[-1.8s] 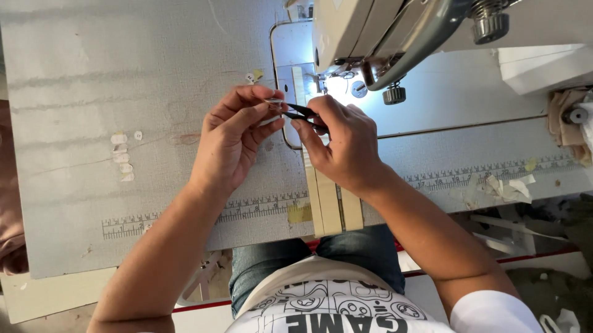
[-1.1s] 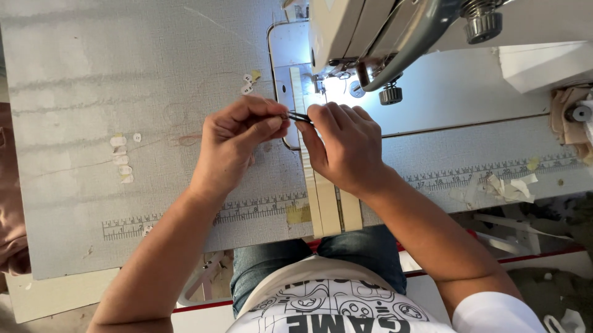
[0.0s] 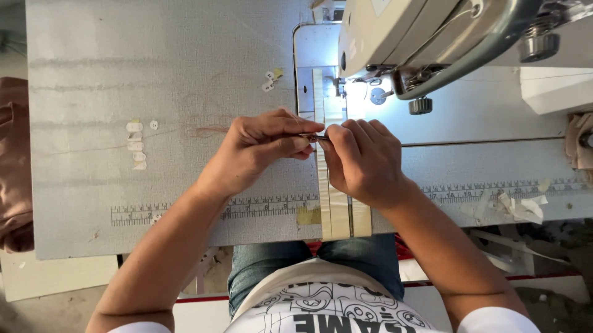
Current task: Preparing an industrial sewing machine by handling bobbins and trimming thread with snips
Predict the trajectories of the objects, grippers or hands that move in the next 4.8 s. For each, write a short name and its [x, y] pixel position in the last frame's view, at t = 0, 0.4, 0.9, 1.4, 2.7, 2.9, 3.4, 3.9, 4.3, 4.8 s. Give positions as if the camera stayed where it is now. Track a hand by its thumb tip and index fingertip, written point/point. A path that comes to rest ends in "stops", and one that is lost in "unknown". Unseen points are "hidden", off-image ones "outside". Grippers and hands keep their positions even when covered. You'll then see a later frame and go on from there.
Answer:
black thread snips: [322, 138] [325, 128] [324, 122] [316, 120] [327, 122] [344, 113] [376, 139] stops
small metal bobbin: [309, 138] [310, 137] [290, 113] [296, 116] hidden hidden [313, 114] [316, 116] [309, 124] [299, 134]
left hand: [306, 140]/[315, 125] [300, 126]/[318, 116] [283, 109]/[297, 100] [293, 114]/[304, 104] [318, 149]/[324, 144] [322, 152]/[332, 151] [302, 107]/[313, 94] [308, 111]/[311, 105] [308, 126]/[314, 122] [294, 137]/[296, 118]
right hand: [325, 140]/[327, 132] [330, 135]/[329, 132] [324, 127]/[328, 121] [318, 127]/[323, 121] [326, 134]/[330, 127] [347, 118]/[348, 112] [329, 121]/[321, 99] [320, 121]/[321, 124] [306, 142]/[306, 146] [309, 149]/[308, 156]

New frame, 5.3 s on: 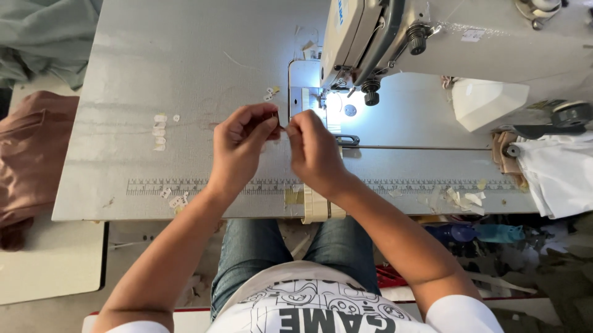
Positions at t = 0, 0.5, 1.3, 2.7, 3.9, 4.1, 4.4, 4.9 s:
black thread snips: [345, 141] [316, 132] [289, 111] [289, 103] [288, 116] [291, 122] [286, 122] [291, 127]
small metal bobbin: [278, 123] [265, 109] [272, 108] [270, 108] [274, 123] [280, 128] stops
left hand: [271, 121]/[274, 111] [258, 105]/[264, 98] [267, 107]/[268, 101] [269, 111]/[274, 107] [277, 125]/[281, 120] [280, 130]/[280, 120] [279, 131]/[282, 123] [277, 131]/[281, 126]
right hand: [291, 130]/[289, 134] [320, 133]/[315, 129] [286, 115]/[294, 115] [287, 110]/[293, 108] [289, 127]/[284, 123] [292, 127]/[296, 121] [289, 129]/[292, 122] [294, 133]/[295, 127]

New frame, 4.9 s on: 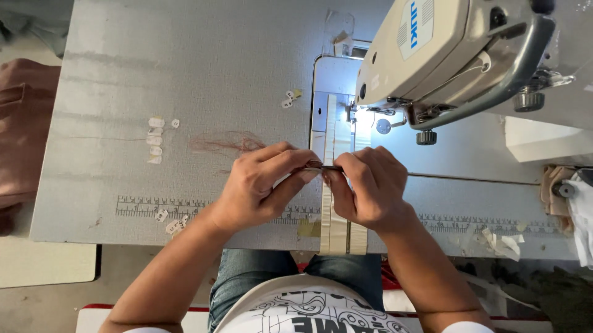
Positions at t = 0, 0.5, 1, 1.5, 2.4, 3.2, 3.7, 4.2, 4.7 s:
black thread snips: [332, 168] [331, 168] [334, 168] [355, 174] [407, 207] stops
small metal bobbin: [313, 167] [317, 169] [323, 165] [323, 158] [319, 163] [335, 150] [321, 160] [315, 163] [337, 152]
left hand: [311, 170]/[317, 163] [316, 169]/[319, 169] [324, 171]/[326, 169] [322, 160]/[331, 151] [319, 158]/[316, 145] [156, 64]/[154, 70] [303, 163]/[305, 163] [305, 156]/[307, 158] [317, 171]/[316, 174]
right hand: [331, 171]/[332, 160] [332, 173]/[328, 169] [344, 166]/[347, 160] [362, 175]/[361, 161] [318, 171]/[318, 162] [341, 156]/[336, 149] [321, 162]/[320, 157] [312, 170]/[314, 163] [336, 153]/[329, 148]

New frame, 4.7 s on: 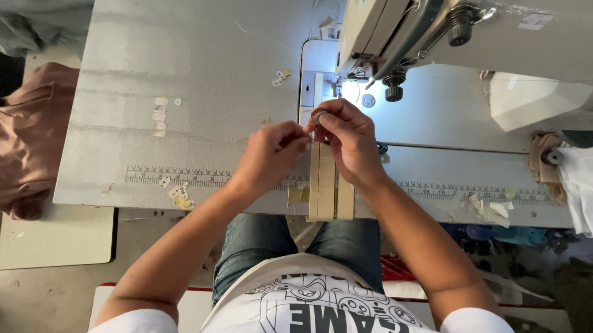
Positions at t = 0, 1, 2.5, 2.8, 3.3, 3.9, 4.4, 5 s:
small metal bobbin: [320, 117] [295, 117] [284, 132] [287, 135] [251, 125] [248, 123] [267, 123] [267, 126]
left hand: [304, 139]/[304, 143] [297, 119]/[294, 109] [282, 139]/[285, 127] [286, 142]/[287, 128] [248, 130]/[246, 117] [245, 125]/[244, 115] [261, 121]/[263, 118] [261, 127]/[258, 119]
right hand: [319, 118]/[312, 114] [303, 119]/[308, 127] [295, 128]/[285, 136] [295, 123]/[289, 133] [323, 118]/[319, 129] [270, 133]/[268, 133] [276, 128]/[278, 134] [279, 130]/[281, 135]

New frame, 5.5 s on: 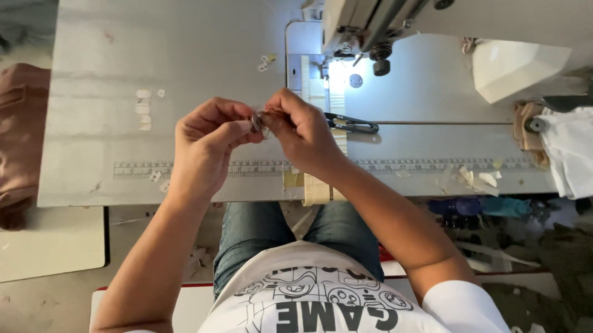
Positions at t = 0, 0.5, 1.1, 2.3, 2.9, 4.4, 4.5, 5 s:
small metal bobbin: [256, 122] [244, 123] hidden [249, 123] [248, 123] [265, 81] [265, 81] [257, 71]
left hand: [248, 122]/[247, 112] [244, 130]/[236, 113] [259, 140]/[264, 116] [243, 127]/[244, 120] [240, 124]/[242, 115] [254, 85]/[268, 75] [253, 83]/[268, 74] [247, 70]/[263, 67]
right hand: [265, 114]/[268, 123] [285, 103]/[280, 110] [262, 137]/[270, 133] [268, 128]/[265, 127] [268, 127]/[267, 138] [264, 124]/[275, 125] [265, 130]/[270, 129] [304, 107]/[296, 106]

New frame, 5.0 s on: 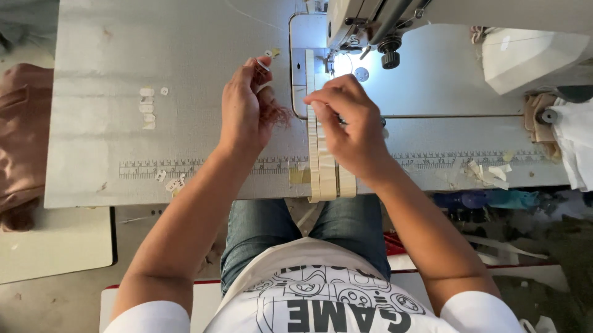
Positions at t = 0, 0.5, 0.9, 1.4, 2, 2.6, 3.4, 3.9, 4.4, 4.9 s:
black thread snips: [343, 119] [334, 113] [316, 78] [281, 48] [288, 48] [303, 45] [296, 93] stops
small metal bobbin: [263, 66] [272, 60] [271, 61] [270, 58] [282, 62] [282, 57] [290, 64] [283, 67] [288, 60] [279, 66]
left hand: [253, 64]/[270, 61] [260, 60]/[278, 53] [262, 58]/[276, 54] [261, 55]/[272, 51] [274, 60]/[286, 57] [271, 55]/[286, 45] [273, 60]/[281, 56] [100, 23]/[93, 30] [278, 56]/[284, 65] [272, 59]/[277, 68]
right hand: [313, 103]/[304, 101] [345, 120]/[343, 115] [336, 92]/[328, 86] [289, 67]/[302, 69] [294, 65]/[303, 69] [305, 66]/[312, 70] [298, 69]/[295, 55] [293, 74]/[289, 67] [291, 69]/[289, 58] [286, 72]/[280, 61]

